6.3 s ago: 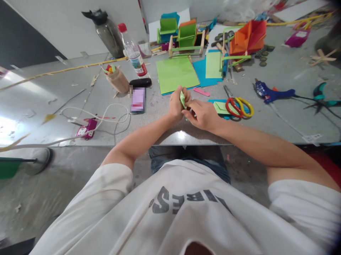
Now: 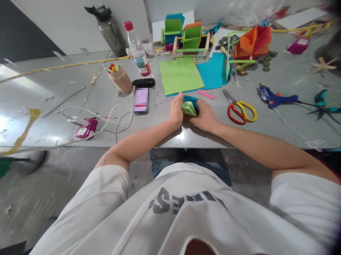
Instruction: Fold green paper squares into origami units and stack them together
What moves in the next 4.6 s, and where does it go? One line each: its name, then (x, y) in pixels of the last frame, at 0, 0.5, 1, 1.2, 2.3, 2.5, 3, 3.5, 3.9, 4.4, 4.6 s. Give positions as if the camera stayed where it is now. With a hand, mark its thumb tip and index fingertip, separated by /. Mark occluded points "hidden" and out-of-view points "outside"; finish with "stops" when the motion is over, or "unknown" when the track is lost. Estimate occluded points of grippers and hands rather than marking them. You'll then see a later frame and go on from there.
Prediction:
folded light green paper: (188, 108) (188, 105) (188, 105) (188, 104) (183, 101) stops
folded blue paper: (192, 103) (193, 100) (190, 98) (190, 96) (187, 109) stops
left hand: (180, 92)/(193, 97) (183, 92)/(190, 90) (184, 87)/(189, 86) (182, 85)/(190, 88) (193, 115)/(195, 100) (194, 114)/(195, 102) (195, 115)/(198, 99) (197, 115)/(197, 102) (197, 118)/(196, 105) (194, 120)/(196, 105) (191, 120)/(195, 103)
right hand: (182, 115)/(185, 105) (179, 113)/(184, 100) (179, 112)/(184, 105) (182, 113)/(186, 104) (191, 111)/(184, 95) (193, 107)/(186, 98) (190, 109)/(185, 100) (191, 110)/(185, 101) (192, 106)/(187, 101) (190, 108)/(187, 103) (190, 112)/(188, 103)

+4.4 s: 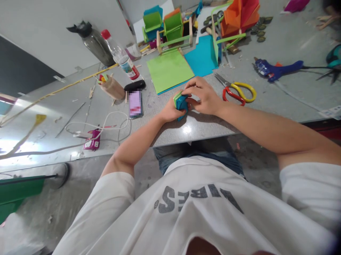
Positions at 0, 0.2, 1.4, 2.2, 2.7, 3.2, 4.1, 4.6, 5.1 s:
folded light green paper: (177, 98) (177, 97) (178, 100) (182, 101) (178, 96) (170, 90) (182, 95) (214, 82) (196, 88)
folded blue paper: (182, 105) (182, 104) (182, 104) (186, 102) (188, 94) (199, 79) (201, 96) (236, 90) (225, 94)
red and yellow scissors: (235, 89) (235, 89) (235, 89) (235, 89) (235, 89) (235, 89) (230, 90) (260, 70) (231, 92)
left hand: (189, 112)/(189, 97) (188, 113)/(188, 95) (188, 111)/(187, 101) (189, 113)/(191, 97) (188, 102)/(188, 93) (184, 90)/(180, 89) (194, 103)/(186, 96) (221, 95)/(211, 92) (206, 81)/(209, 83)
right hand: (183, 101)/(179, 96) (183, 105)/(180, 97) (184, 104)/(177, 97) (185, 103)/(187, 97) (188, 91)/(198, 85) (196, 79)/(208, 71) (225, 91)/(230, 84) (245, 75)/(260, 65) (228, 92)/(234, 90)

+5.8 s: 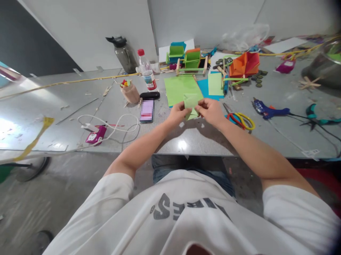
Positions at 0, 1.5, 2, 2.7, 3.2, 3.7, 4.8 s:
folded light green paper: (191, 105) (193, 111) (185, 102) (126, 81) hidden hidden (124, 84)
left hand: (192, 108)/(192, 107) (198, 112)/(192, 108) (179, 102)/(182, 102) (125, 82)/(123, 79) (132, 80)/(130, 84) (143, 85)/(139, 77) (177, 97)/(182, 96)
right hand: (187, 106)/(197, 107) (192, 113)/(197, 111) (189, 110)/(193, 106) (191, 113)/(195, 101) (192, 114)/(193, 102) (191, 114)/(191, 108) (189, 92)/(193, 97)

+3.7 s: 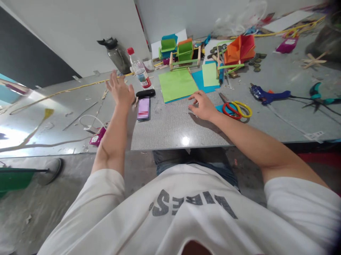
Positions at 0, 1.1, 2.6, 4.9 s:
stack of colored paper with green top sheet: (178, 84) (174, 81) (175, 82) (177, 77)
left hand: (138, 83)/(134, 76) (173, 91)/(178, 90) (175, 98)/(182, 92) (179, 86)/(180, 87)
right hand: (188, 107)/(188, 101) (184, 85)/(189, 89) unknown

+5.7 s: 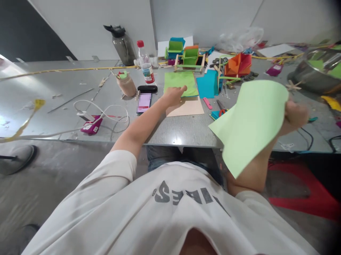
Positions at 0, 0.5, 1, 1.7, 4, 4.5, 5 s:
large light green paper sheet: (250, 124) (182, 130) (176, 130) (176, 130) (192, 124) (186, 135) (189, 137)
peach paper sheet: (188, 107) (188, 107) (188, 97) (194, 105) (184, 103) stops
left hand: (178, 99)/(184, 90) (177, 95)/(180, 96) (177, 90)/(180, 92) (179, 95)/(180, 96) (163, 156)/(171, 137) (158, 158)/(155, 158) (161, 154)/(158, 153)
right hand: (288, 96)/(273, 105) (173, 113)/(175, 117) (171, 108)/(176, 105) (174, 104)/(179, 98) (173, 140)/(173, 132) (188, 153)/(178, 153) (199, 158)/(192, 155)

